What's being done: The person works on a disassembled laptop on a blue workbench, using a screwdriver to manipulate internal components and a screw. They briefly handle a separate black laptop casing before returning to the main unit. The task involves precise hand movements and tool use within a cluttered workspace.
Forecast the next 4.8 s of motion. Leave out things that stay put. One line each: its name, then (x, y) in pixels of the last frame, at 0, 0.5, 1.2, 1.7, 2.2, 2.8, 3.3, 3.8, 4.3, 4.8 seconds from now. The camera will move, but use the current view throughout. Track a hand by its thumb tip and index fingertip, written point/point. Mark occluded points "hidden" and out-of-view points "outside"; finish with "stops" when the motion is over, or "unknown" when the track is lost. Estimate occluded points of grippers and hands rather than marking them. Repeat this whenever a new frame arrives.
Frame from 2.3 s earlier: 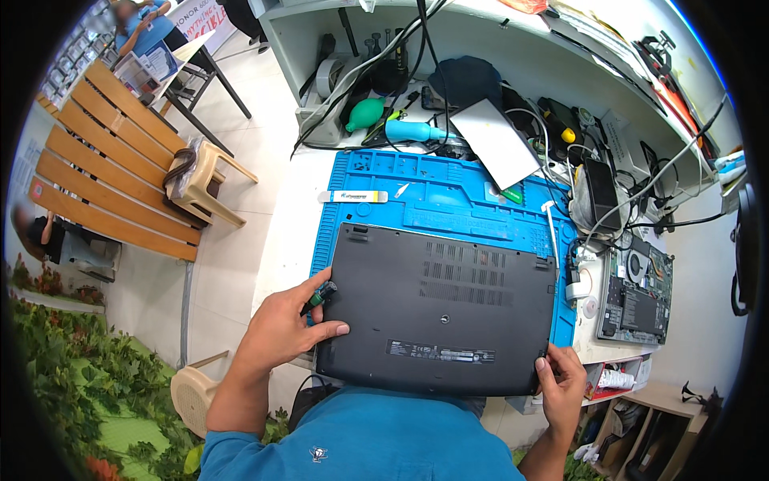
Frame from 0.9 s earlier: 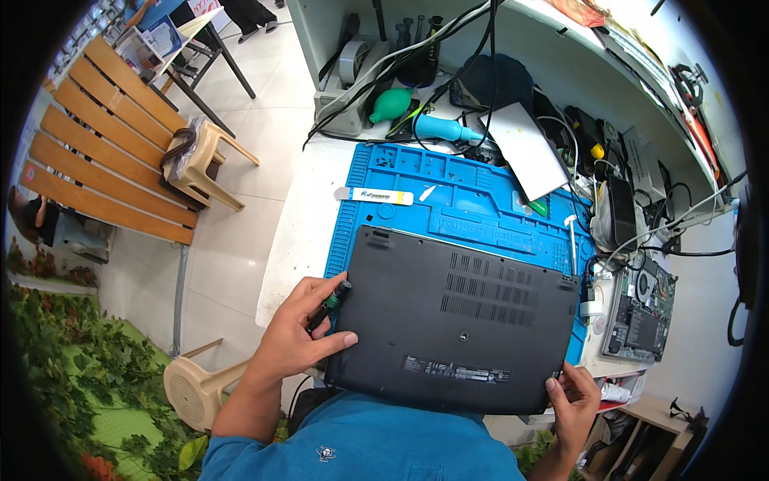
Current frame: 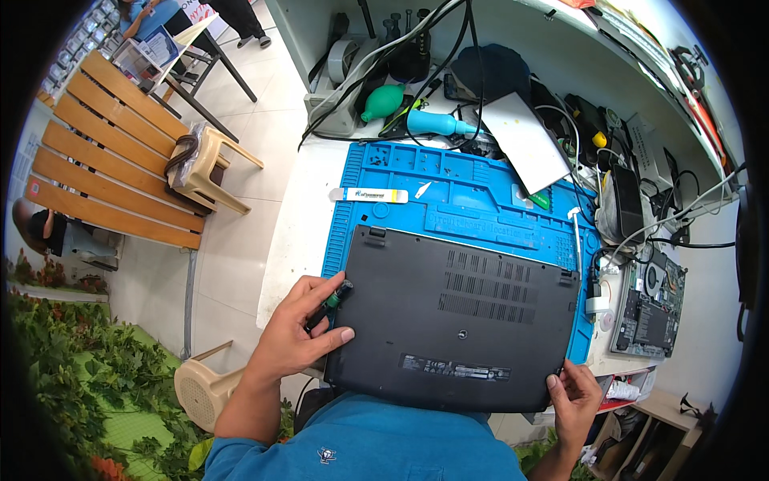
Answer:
black laptop bottom cover: (454, 322) (444, 321) (445, 317) (441, 318) (443, 309) (438, 307) (442, 306) (554, 380) (633, 335) (631, 326)
small green and black screwdriver: (330, 302) (319, 299) (309, 289) (296, 279) (295, 280) (296, 280) (295, 278) (247, 279) (237, 281) (284, 248)
left hand: (351, 335)/(343, 274) (343, 327)/(329, 272) (322, 321)/(314, 268) (293, 299)/(302, 258) (298, 300)/(302, 256) (297, 302)/(299, 257) (292, 296)/(300, 255) (231, 279)/(259, 247) (226, 281)/(242, 253) (289, 231)/(306, 238)
right hand: (550, 380)/(561, 361) (542, 381)/(556, 358) (540, 380)/(558, 360) (538, 441)/(590, 388) (539, 404)/(584, 366) (527, 385)/(553, 354) (551, 391)/(562, 350) (624, 449)/(637, 422) (661, 401)/(666, 383) (656, 380)/(655, 371)

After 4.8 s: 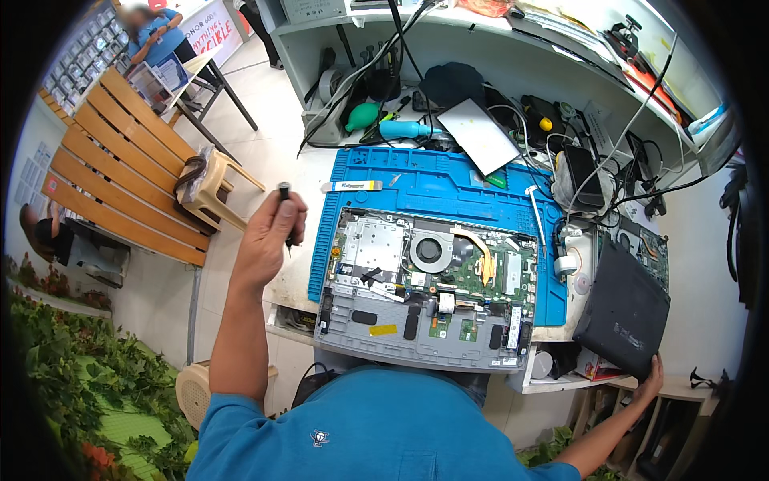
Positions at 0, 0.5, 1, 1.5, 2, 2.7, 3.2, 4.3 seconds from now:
small green and black screwdriver: (286, 216) (327, 219) (326, 222) (307, 137) (374, 130) (347, 131) (307, 182) (332, 200)
left hand: (290, 201)/(303, 211) (331, 224)/(336, 209) (328, 224)/(334, 211) (328, 144)/(323, 127) (388, 143)/(380, 126) (368, 148)/(342, 104) (332, 187)/(295, 154) (342, 215)/(330, 173)
right hand: (658, 356)/(657, 349) (658, 356)/(653, 363) (601, 296)/(604, 270) (503, 250)/(502, 235) (531, 322)/(535, 304) (522, 316)/(526, 296) (517, 312)/(520, 294) (520, 321)/(523, 304)

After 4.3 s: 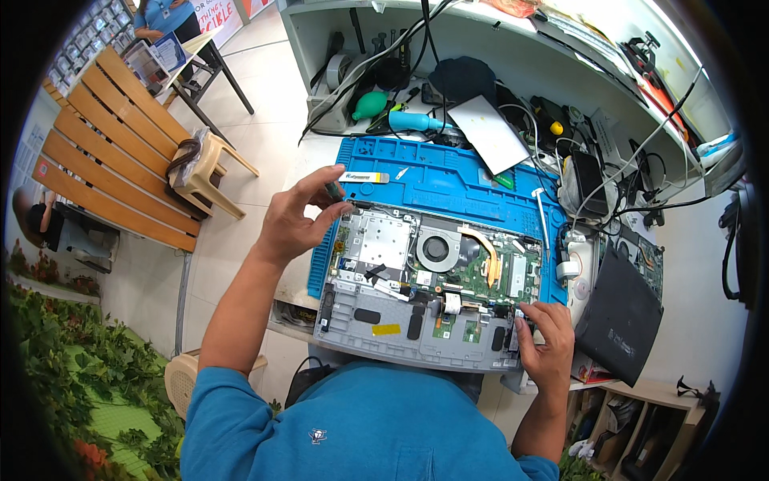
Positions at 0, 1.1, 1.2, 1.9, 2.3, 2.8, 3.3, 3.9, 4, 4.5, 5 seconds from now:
small green and black screwdriver: (336, 192) (326, 175) (327, 175) (333, 181) (339, 179) (330, 181) (332, 188) (334, 186) (336, 189) (328, 181) (339, 186)
left hand: (346, 208)/(337, 164) (330, 195)/(339, 184) (328, 195)/(337, 184) (343, 198)/(344, 189) (346, 197)/(343, 188) (339, 196)/(340, 186) (340, 203)/(345, 193) (335, 196)/(350, 190) (337, 202)/(356, 198) (340, 196)/(348, 179) (351, 199)/(356, 185)
right hand: (521, 323)/(526, 307) (520, 325)/(524, 310) (519, 325)/(524, 310) (529, 319)/(531, 307) (531, 317)/(534, 306) (386, 227)/(362, 212) (391, 227)/(356, 215) (387, 223)/(356, 215) stops

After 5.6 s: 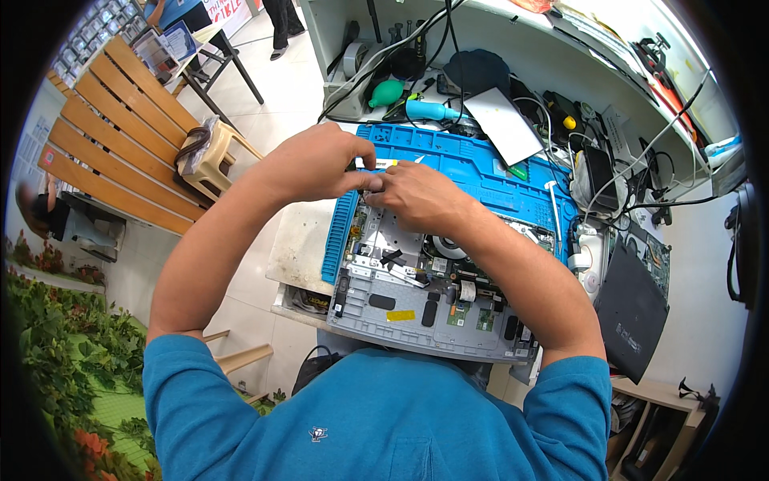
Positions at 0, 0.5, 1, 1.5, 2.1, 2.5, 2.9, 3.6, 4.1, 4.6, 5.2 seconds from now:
small green and black screwdriver: (353, 166) (352, 164) (356, 132) (368, 144) (372, 154) stops
yellow and black screwdriver: (562, 117) (562, 117) (562, 117) (562, 117) (562, 117) (562, 117) (564, 115) (573, 176) (335, 129) stops
left hand: (358, 182)/(368, 172) (363, 176)/(362, 165) (361, 141)/(357, 132) (353, 141)/(353, 132) (289, 226)/(285, 216) (291, 292)/(287, 282) (283, 319)/(276, 308) (350, 284)/(348, 241) (352, 149)/(317, 58) (355, 150)/(331, 80) (351, 148)/(339, 87)
right hand: (389, 204)/(381, 206) (397, 205)/(371, 199) (383, 212)/(383, 211) (380, 218)/(376, 211) (563, 318)/(562, 296) (549, 319)/(549, 300) (565, 124)/(570, 119) (593, 196)/(600, 161) (428, 185)/(376, 158) (405, 206)/(369, 200) (401, 208)/(373, 202)

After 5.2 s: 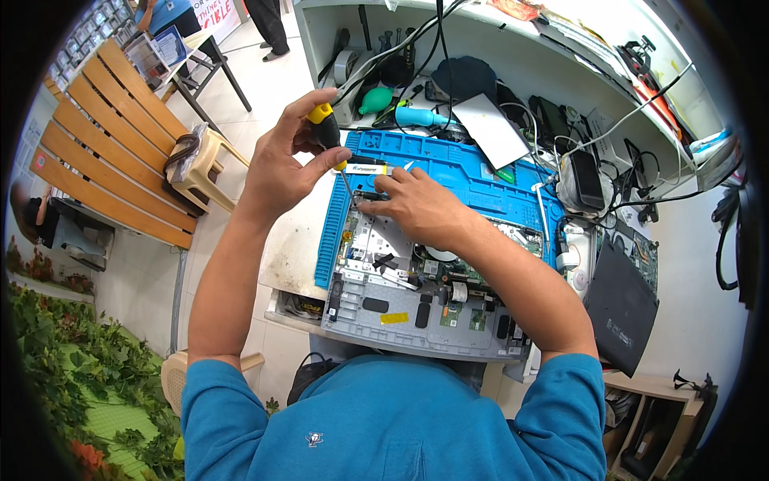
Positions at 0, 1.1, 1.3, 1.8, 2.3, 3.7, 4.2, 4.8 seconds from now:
yellow and black screwdriver: (330, 139) (339, 147) (341, 142) (345, 155) (354, 162) (345, 155) (344, 167) (346, 166)
left hand: (344, 154)/(333, 94) (354, 155)/(351, 128) (348, 150)/(350, 120) (365, 144)/(336, 128) (369, 151)/(347, 136) (349, 158)/(343, 148) (351, 161)/(339, 151) (336, 155)/(340, 146)
right hand: (391, 213)/(364, 208) (382, 210)/(361, 210) (387, 206)/(359, 204) (386, 197)/(356, 196) (383, 197)/(355, 207) (387, 199)/(354, 199) (390, 201)/(357, 200) (376, 185)/(344, 175)

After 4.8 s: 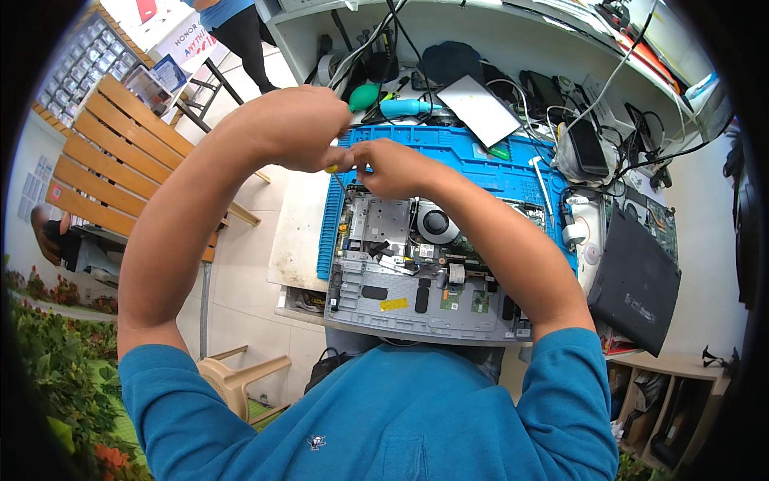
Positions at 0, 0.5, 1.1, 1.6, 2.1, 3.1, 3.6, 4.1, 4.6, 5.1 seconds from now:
yellow and black screwdriver: (332, 162) (336, 157) (328, 144) (334, 159) (331, 155) (318, 145) (291, 101) (371, 93) (337, 94) (303, 124)
left hand: (320, 153)/(323, 144) (321, 141)/(311, 132) (346, 153)/(347, 137) (326, 145)/(330, 124) (334, 143)/(335, 123) (338, 151)/(323, 117) (310, 99)/(252, 60) (391, 105)/(362, 58) (356, 96)/(309, 55) (326, 121)/(270, 82)
right hand: (367, 177)/(337, 172) (319, 186)/(327, 169) (322, 174)/(328, 162) (311, 181)/(314, 158) (312, 171)/(314, 157) (404, 153)/(391, 147) (521, 187)/(518, 178) (535, 250)/(535, 229) (470, 222)/(470, 208) (376, 193)/(379, 177)

